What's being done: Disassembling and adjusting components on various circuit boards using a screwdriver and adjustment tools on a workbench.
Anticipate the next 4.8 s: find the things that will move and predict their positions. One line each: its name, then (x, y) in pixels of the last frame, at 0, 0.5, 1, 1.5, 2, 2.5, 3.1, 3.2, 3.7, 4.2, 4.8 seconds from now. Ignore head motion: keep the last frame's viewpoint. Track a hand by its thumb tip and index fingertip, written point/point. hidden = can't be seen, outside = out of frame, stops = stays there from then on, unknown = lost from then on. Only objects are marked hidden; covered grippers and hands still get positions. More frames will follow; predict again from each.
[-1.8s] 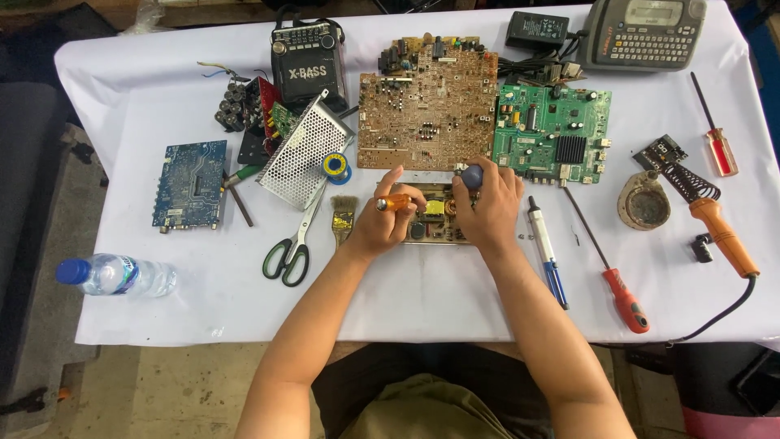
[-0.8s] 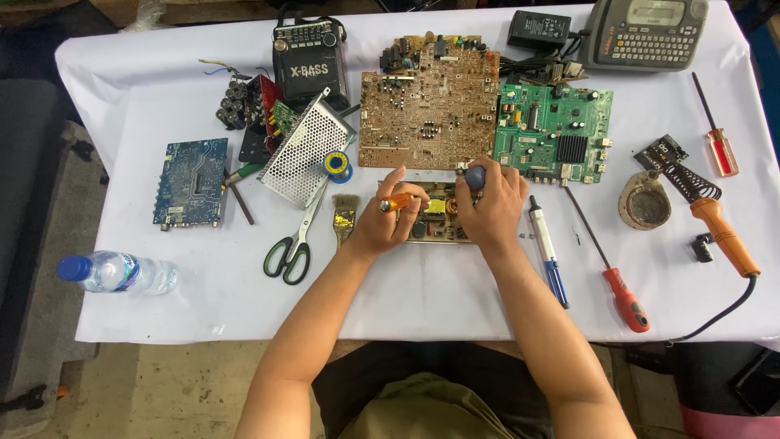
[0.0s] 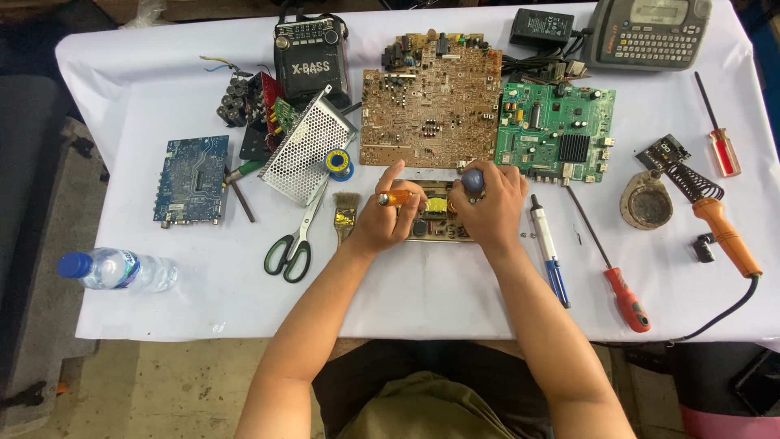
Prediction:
orange-handled screwdriver: (400, 198) (400, 198) (403, 198) (398, 197) (395, 196) (394, 194) (386, 211) (397, 212) (403, 211) (405, 214) (407, 217)
left hand: (416, 199)/(405, 162) (417, 198)/(404, 163) (419, 201)/(407, 164) (416, 198)/(402, 161) (412, 197)/(398, 162) (412, 195)/(395, 159) (405, 212)/(391, 179) (417, 213)/(407, 180) (422, 214)/(414, 181) (423, 216)/(415, 183) (424, 220)/(418, 187)
right hand: (460, 184)/(467, 172) (453, 182)/(462, 173) (452, 183)/(461, 174) (456, 182)/(464, 173) (455, 183)/(463, 175) (456, 181)/(466, 175) (464, 191)/(468, 187) (459, 192)/(461, 189) (455, 195)/(460, 191) stops

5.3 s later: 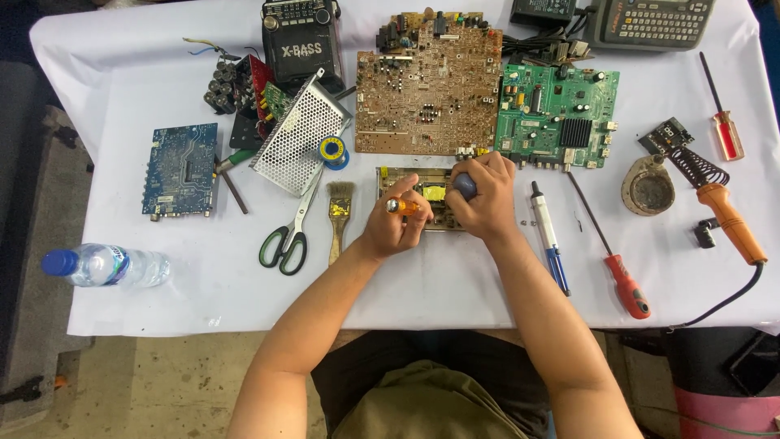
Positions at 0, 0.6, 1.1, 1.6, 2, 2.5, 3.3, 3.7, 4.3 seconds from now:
orange-handled screwdriver: (406, 207) (404, 206) (403, 212) (414, 209) (420, 212) (424, 218) stops
left hand: (425, 212)/(420, 177) (422, 209)/(415, 174) (421, 213)/(415, 177) (431, 212)/(425, 176) (435, 214)/(433, 180) (440, 223)/(437, 188) stops

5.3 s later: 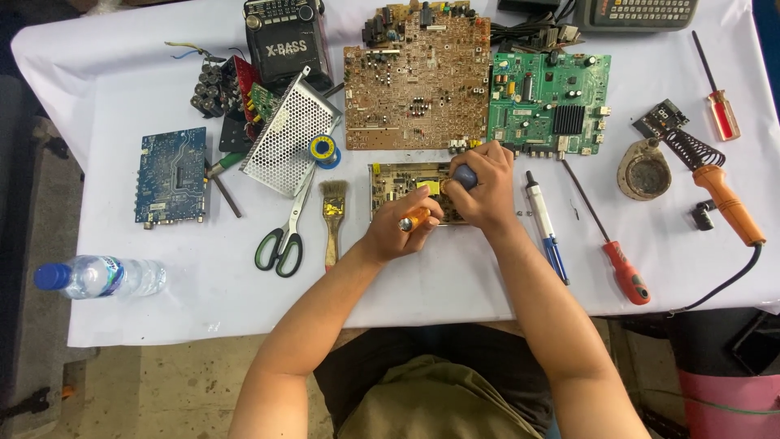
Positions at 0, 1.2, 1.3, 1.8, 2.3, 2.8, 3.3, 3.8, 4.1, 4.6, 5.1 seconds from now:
orange-handled screwdriver: (417, 218) (420, 213) (420, 214) (425, 216) (413, 215) (410, 215) (402, 214) (399, 212) (396, 213) (396, 211) (394, 207)
blue-handled screwdriver: (464, 176) (482, 166) (483, 166) (475, 170) (474, 175) (470, 178) (456, 184) (455, 185) stops
left hand: (433, 219)/(430, 185) (437, 215)/(436, 181) (439, 216)/(437, 181) (441, 218)/(440, 180) (428, 219)/(429, 186) (424, 224)/(428, 185) (417, 223)/(420, 181) (413, 219)/(414, 177) (411, 224)/(411, 180) (413, 220)/(413, 178) (408, 218)/(409, 174)
right hand: (454, 184)/(453, 178) (472, 171)/(475, 167) (474, 170)/(475, 167) (467, 177)/(469, 173) (464, 181)/(465, 178) (460, 185)/(462, 180) (446, 189)/(447, 184) (444, 193)/(446, 186) (444, 195)/(447, 186) (436, 197)/(442, 188) (435, 194)/(441, 184)

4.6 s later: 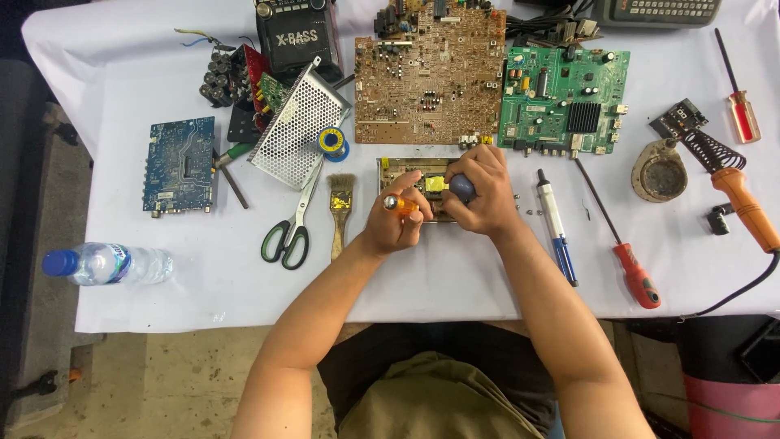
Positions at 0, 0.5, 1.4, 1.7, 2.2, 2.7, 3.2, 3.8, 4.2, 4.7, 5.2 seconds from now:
orange-handled screwdriver: (403, 206) (401, 203) (402, 202) (398, 201) (401, 203) (397, 203) (405, 207) (369, 196) (386, 200) (375, 190) (369, 188)
blue-handled screwdriver: (461, 188) (459, 186) (463, 181) (459, 181) (457, 181) (455, 183) (455, 182) (473, 177) (460, 180) (450, 188) (429, 188)
left hand: (420, 216)/(422, 173) (416, 213)/(417, 169) (416, 209)/(417, 168) (414, 208)/(412, 165) (415, 208)/(414, 168) (410, 209)/(406, 168) (424, 209)/(423, 176) (383, 199)/(369, 163) (401, 203)/(394, 166) (390, 193)/(385, 160) (386, 188)/(379, 154)
right hand: (445, 193)/(451, 184) (443, 190)/(450, 180) (443, 177)/(453, 175) (442, 177)/(452, 176) (441, 175)/(451, 174) (437, 178)/(448, 177) (443, 182)/(447, 176) (456, 168)/(464, 170) (437, 174)/(449, 172) (426, 186)/(439, 178) (411, 194)/(422, 177)

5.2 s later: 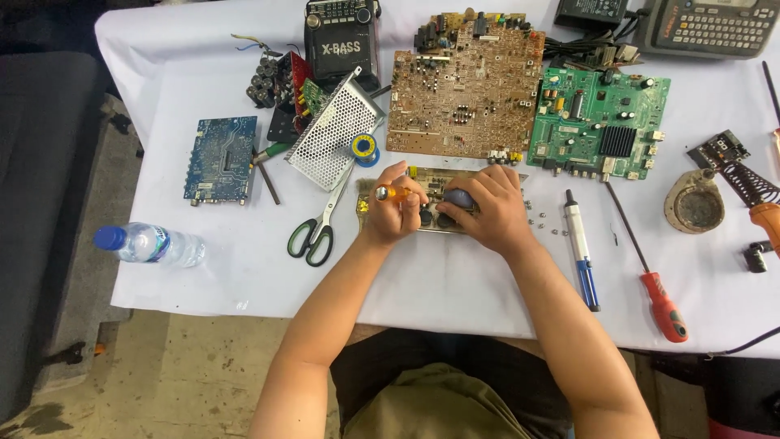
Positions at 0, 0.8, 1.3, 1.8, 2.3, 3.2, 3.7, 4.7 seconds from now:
orange-handled screwdriver: (397, 194) (374, 174) (377, 169) (379, 174) (382, 176) (387, 181) (396, 193) (389, 188)
blue-handled screwdriver: (456, 199) (501, 161) (495, 167) (508, 166) (491, 172) (484, 169) (495, 167) (464, 188)
left hand: (413, 195)/(409, 162) (377, 183)/(343, 156) (377, 186)/(349, 154) (380, 188)/(353, 155) (384, 192)/(358, 160) (388, 195)/(364, 160) (399, 202)/(392, 163) (397, 197)/(391, 156)
right hand: (437, 203)/(450, 188) (493, 172)/(479, 162) (472, 190)/(470, 165) (486, 189)/(483, 168) (485, 193)/(470, 175) (488, 181)/(469, 170) (483, 177)/(470, 166) (445, 240)/(443, 196)

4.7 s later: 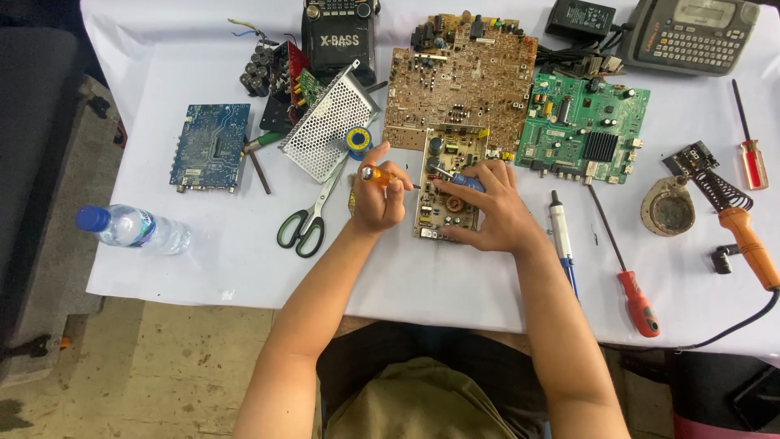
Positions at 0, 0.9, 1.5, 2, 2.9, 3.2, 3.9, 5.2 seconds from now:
orange-handled screwdriver: (385, 178) (383, 178) (409, 233) (404, 225) stops
blue-handled screwdriver: (461, 180) (510, 164) (512, 168) (498, 181) (526, 186) (617, 202) (580, 204) (565, 199)
left hand: (396, 185)/(391, 145) (408, 192)/(406, 175) (436, 326)/(427, 256) (427, 277)/(421, 257) (426, 276)/(416, 249) (424, 271)/(415, 245) stops
right hand: (440, 231)/(441, 187) (487, 182)/(483, 162) (490, 188)/(489, 170) (491, 184)/(487, 162) (497, 181)/(523, 164) (588, 190)/(601, 196) (559, 205)/(577, 189) (545, 203)/(568, 190)

